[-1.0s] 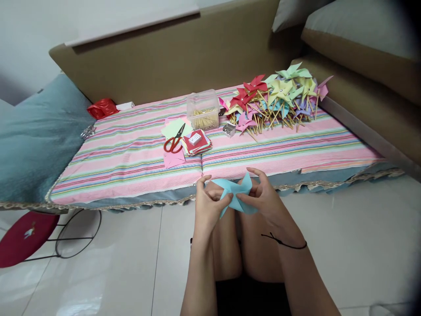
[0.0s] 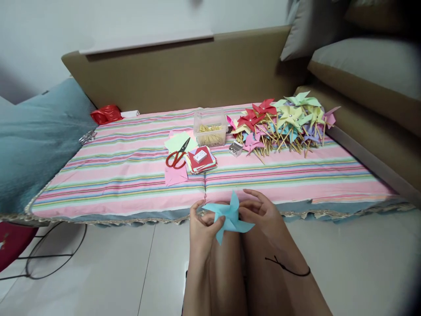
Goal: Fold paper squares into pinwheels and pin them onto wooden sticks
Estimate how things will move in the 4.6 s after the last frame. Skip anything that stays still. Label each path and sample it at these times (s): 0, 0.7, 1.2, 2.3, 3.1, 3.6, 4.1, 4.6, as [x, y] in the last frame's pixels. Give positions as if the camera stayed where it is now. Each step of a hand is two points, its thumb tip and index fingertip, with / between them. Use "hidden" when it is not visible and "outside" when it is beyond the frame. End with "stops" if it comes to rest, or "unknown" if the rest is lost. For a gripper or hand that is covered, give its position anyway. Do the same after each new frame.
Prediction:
light blue paper pinwheel: [230, 219] [218, 207] [216, 207] [213, 208] [211, 208] [213, 206] [215, 206] [218, 205]
small box of thumbtacks: [236, 148] [232, 149] [232, 148] [235, 156] [239, 157] [240, 152] stops
left hand: [225, 215]/[203, 202] [214, 199]/[198, 195] [211, 199]/[196, 195] [207, 200]/[193, 196] [206, 201]/[192, 197] [208, 200]/[194, 196] [211, 199]/[195, 194] [213, 200]/[195, 195]
right hand: [242, 201]/[244, 188] [233, 149]/[231, 153] [233, 152]/[232, 155] [240, 160]/[237, 153] [243, 161]/[241, 155] [239, 157]/[242, 151] [239, 163]/[239, 161] [230, 169]/[229, 172]

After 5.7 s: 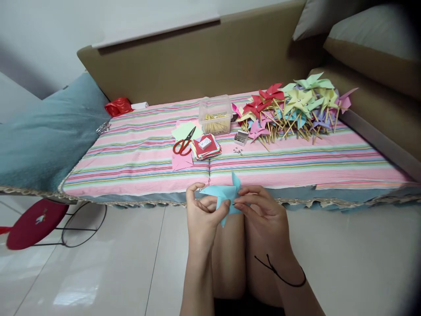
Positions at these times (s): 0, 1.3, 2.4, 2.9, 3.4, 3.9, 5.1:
light blue paper pinwheel: [228, 197] [228, 197] [230, 199] [233, 203] [233, 204] [233, 203] [240, 206]
left hand: [230, 199]/[204, 187] [232, 201]/[206, 188] [230, 203]/[203, 185] [232, 207]/[204, 184] [231, 207]/[204, 185] [234, 207]/[206, 185] [242, 208]/[221, 186]
right hand: [236, 202]/[235, 201] [238, 203]/[237, 205] [234, 205]/[245, 198] [237, 209]/[260, 179] [236, 208]/[261, 180] [236, 205]/[261, 179] [241, 209]/[253, 181]

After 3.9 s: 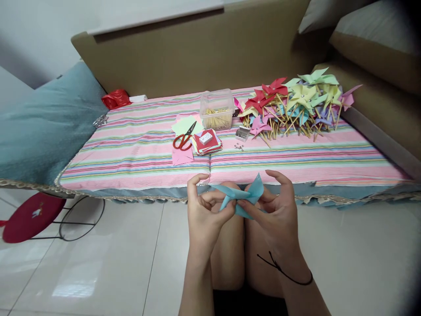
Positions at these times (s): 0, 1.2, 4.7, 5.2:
light blue paper pinwheel: [237, 197] [242, 200] [188, 174] [225, 209]
wooden stick: hidden hidden [214, 102] [230, 190]
left hand: [237, 200]/[209, 178] [245, 201]/[223, 180] [177, 165]/[161, 161] [216, 196]/[194, 168]
right hand: [240, 199]/[265, 173] [244, 203]/[256, 175] [213, 107]/[207, 107] [243, 201]/[233, 197]

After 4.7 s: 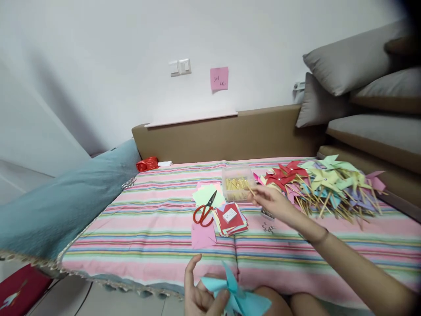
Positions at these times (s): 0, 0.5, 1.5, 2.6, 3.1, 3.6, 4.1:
light blue paper pinwheel: [234, 294] outside outside outside hidden hidden hidden
wooden stick: [251, 189] outside outside outside outside outside outside
left hand: [225, 283]/[196, 255] outside/[253, 302] outside outside outside outside outside
right hand: [250, 194]/[243, 192] outside outside outside outside outside outside

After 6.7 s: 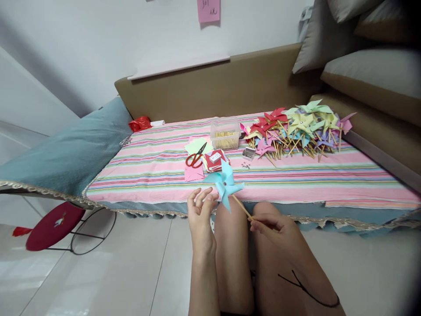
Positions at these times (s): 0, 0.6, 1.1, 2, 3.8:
light blue paper pinwheel: [224, 184] [225, 185] [226, 183] [234, 176] [299, 100]
silver thumbtack: [224, 183] [225, 185] [226, 182] [234, 176] [298, 100]
wooden stick: [241, 206] [242, 208] [241, 206] [246, 201] [299, 119]
left hand: [210, 192]/[200, 190] [228, 200]/[218, 193] [225, 195]/[221, 197] [227, 192]/[234, 203] unknown
right hand: [252, 221]/[248, 223] [250, 223]/[246, 221] [247, 222]/[244, 222] [249, 217]/[250, 217] [297, 124]/[295, 129]

